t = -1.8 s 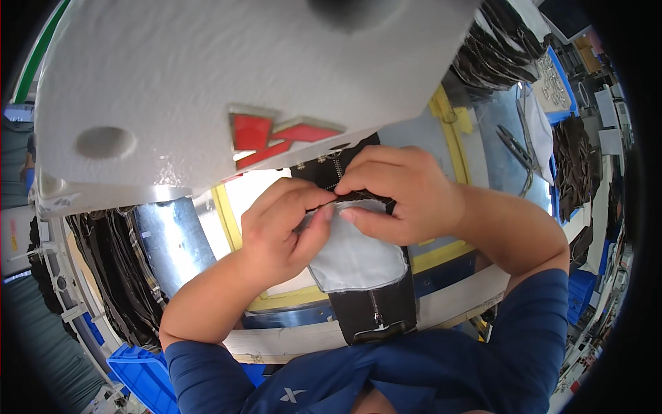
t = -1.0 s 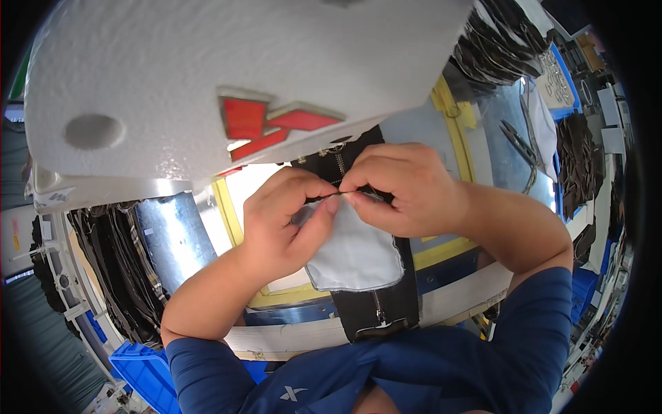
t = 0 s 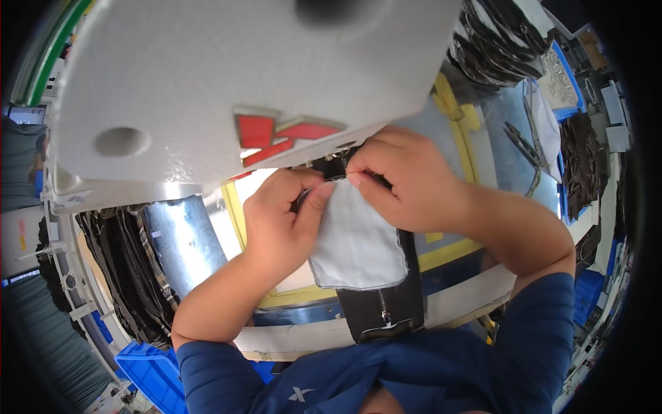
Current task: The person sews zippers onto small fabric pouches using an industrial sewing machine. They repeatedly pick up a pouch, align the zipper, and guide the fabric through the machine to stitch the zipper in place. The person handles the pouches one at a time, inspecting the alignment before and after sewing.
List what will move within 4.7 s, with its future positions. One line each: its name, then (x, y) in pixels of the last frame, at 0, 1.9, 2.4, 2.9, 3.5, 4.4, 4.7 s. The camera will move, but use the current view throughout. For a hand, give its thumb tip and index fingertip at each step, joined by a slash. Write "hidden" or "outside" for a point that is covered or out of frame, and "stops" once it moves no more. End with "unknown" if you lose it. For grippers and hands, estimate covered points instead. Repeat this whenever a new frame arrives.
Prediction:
black zippered fabric pouch panel: (370, 259) (370, 231) (369, 229) (370, 227) (367, 230) (365, 236) (364, 238)
left hand: (326, 187)/(317, 183) (308, 152)/(302, 137) (311, 157)/(303, 141) (312, 160)/(303, 141) (291, 191)/(279, 170) (339, 231)/(355, 183) (337, 228)/(348, 187)
right hand: (358, 177)/(362, 176) (357, 124)/(367, 116) (360, 124)/(372, 121) (362, 124)/(373, 121) (361, 127)/(373, 123) (361, 130)/(359, 123) (357, 134)/(345, 118)

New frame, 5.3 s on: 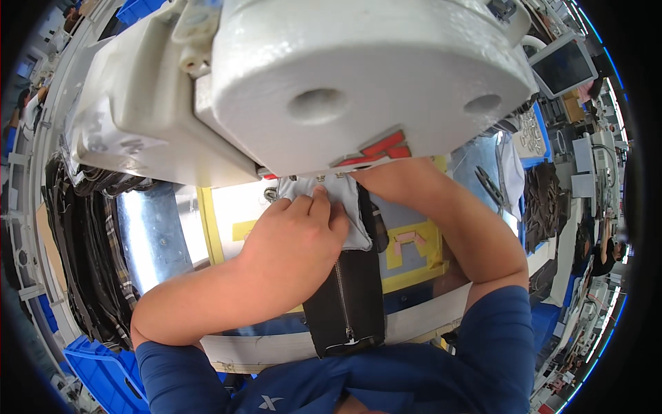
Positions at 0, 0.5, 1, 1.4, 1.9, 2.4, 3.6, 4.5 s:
black zippered fabric pouch panel: (341, 259) (338, 257) (349, 257) (341, 254) (373, 270) (301, 336) (364, 265) (389, 307)
left hand: (317, 248)/(329, 208) (322, 257)/(329, 210) (340, 252)/(351, 205) (336, 242)/(346, 202) (346, 239)/(348, 225) (147, 295)/(107, 271) (377, 229)/(384, 185) (394, 275)/(396, 243)
right hand: (346, 161)/(337, 145) (339, 158)/(337, 151) (358, 154)/(362, 151) (351, 150)/(356, 148) (395, 182)/(401, 168) (382, 333)/(382, 322) (370, 346)/(347, 316) (430, 305)/(418, 249)

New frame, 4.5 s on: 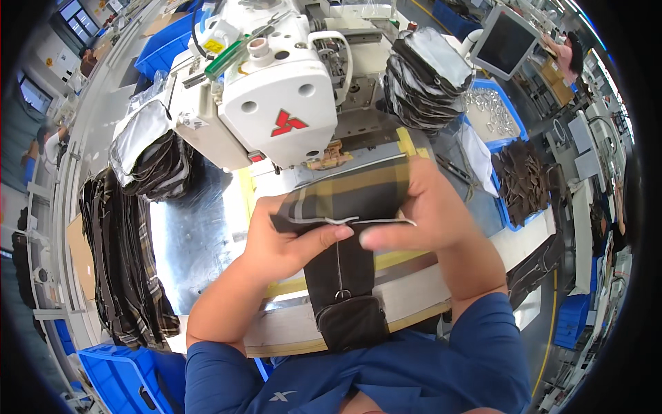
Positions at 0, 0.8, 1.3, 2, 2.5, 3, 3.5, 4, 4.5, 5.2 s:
black zippered fabric pouch panel: (341, 248) (354, 257) (347, 252) (346, 259) (347, 275) (346, 281) (346, 280) (334, 278) (336, 279) (339, 267)
left hand: (348, 230)/(344, 204) (324, 250)/(341, 241) (328, 270)/(349, 270) (317, 254)/(324, 262) (330, 277)/(336, 287) (319, 270)/(329, 268) (330, 284)/(334, 274) (299, 300)/(304, 277) (318, 274)/(319, 272) (328, 242)/(330, 207)
right hand: (366, 237)/(344, 194) (346, 242)/(330, 185) (343, 248)/(340, 214) (365, 240)/(352, 151) (362, 254)/(364, 244) (363, 276)/(343, 251) (357, 266)/(354, 251) (360, 286)/(355, 269) (360, 284)/(354, 270) (350, 218)/(348, 202)

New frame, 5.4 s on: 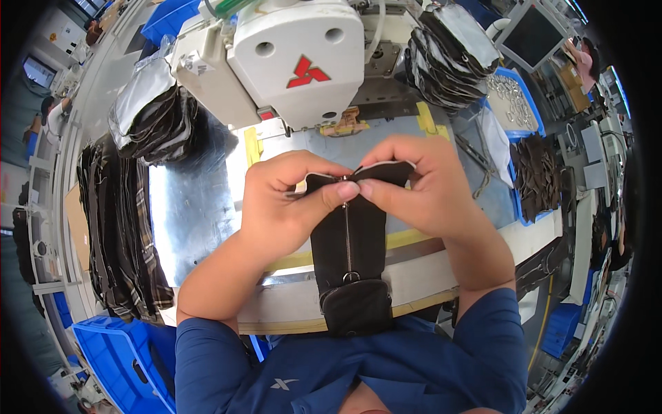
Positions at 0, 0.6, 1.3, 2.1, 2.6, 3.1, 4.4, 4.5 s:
black zippered fabric pouch panel: (349, 243) (358, 233) (359, 226) (361, 221) (361, 223) (361, 219) (360, 226) (359, 226)
left hand: (351, 187)/(344, 176) (353, 166)/(344, 152) (359, 211)/(346, 150) (361, 213)/(347, 153) (360, 216)/(345, 156) (349, 218)/(340, 156) (354, 214)/(346, 154) (353, 214)/(346, 154)
right hand: (360, 186)/(361, 172) (361, 154)/(372, 158) (359, 152)/(378, 148) (360, 201)/(358, 160) (356, 204)/(356, 161) (360, 203)/(361, 168) (524, 155)/(528, 149) (521, 153)/(527, 149)

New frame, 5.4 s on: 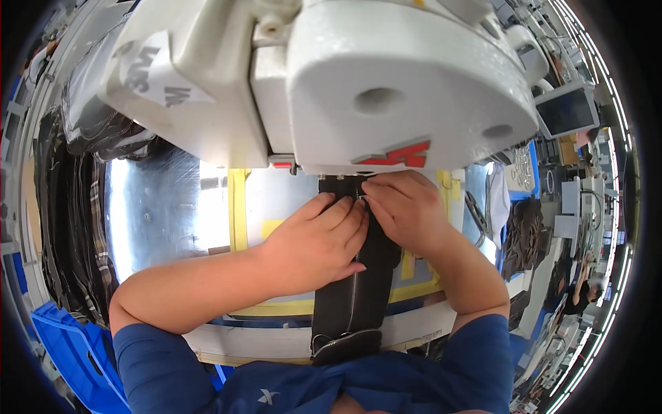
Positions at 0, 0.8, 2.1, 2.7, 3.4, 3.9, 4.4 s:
black zippered fabric pouch panel: (354, 274) (353, 276) (352, 274) (337, 274) (337, 274) (331, 275) (348, 270)
left hand: (357, 264)/(363, 218) (354, 264)/(362, 227) (345, 253)/(344, 196) (338, 251)/(326, 190) (339, 256)/(325, 193) (336, 257)/(319, 192) (336, 262)/(340, 192)
right hand: (374, 201)/(368, 187) (370, 205)/(364, 191) (369, 208)/(364, 195) (357, 205)/(350, 193) (355, 205)/(351, 194) (345, 212)/(338, 189) (368, 222)/(367, 208)

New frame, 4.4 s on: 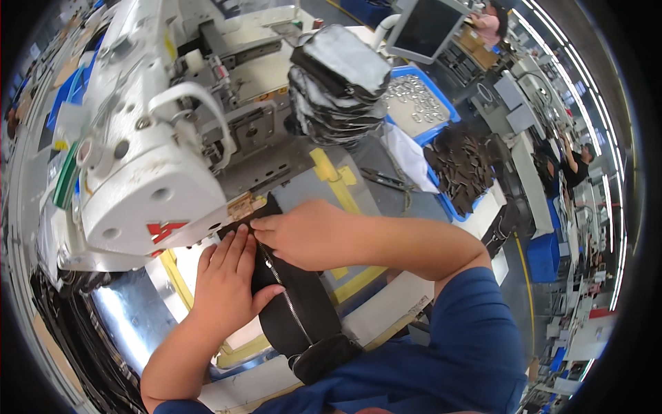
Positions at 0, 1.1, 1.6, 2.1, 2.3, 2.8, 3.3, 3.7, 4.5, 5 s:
black zippered fabric pouch panel: (288, 295) (291, 293) (291, 296) (291, 294) (290, 293) (289, 291) (287, 291) (279, 293) (271, 297) (272, 297)
small dark fabric tab: hidden (272, 230) (258, 230) (263, 219) (262, 220) hidden hidden hidden hidden hidden
silver metal D-ring: hidden (274, 238) (251, 233) (253, 222) (254, 222) hidden hidden hidden hidden hidden
left hand: (277, 293)/(245, 240) (283, 285)/(262, 244) (284, 283)/(257, 237) (283, 281)/(259, 235) (282, 280)/(257, 234) (275, 275)/(255, 233) (269, 272)/(253, 234) (259, 264)/(240, 234) (254, 269)/(231, 235) (269, 277)/(232, 235)
right hand: (278, 251)/(275, 239) (292, 229)/(270, 229) (271, 230)/(261, 225) (262, 218)/(262, 213) (263, 217)/(261, 211) (278, 231)/(260, 219) (271, 230)/(258, 218) (256, 231)/(249, 218) (255, 237)/(251, 233) (260, 265)/(245, 225)

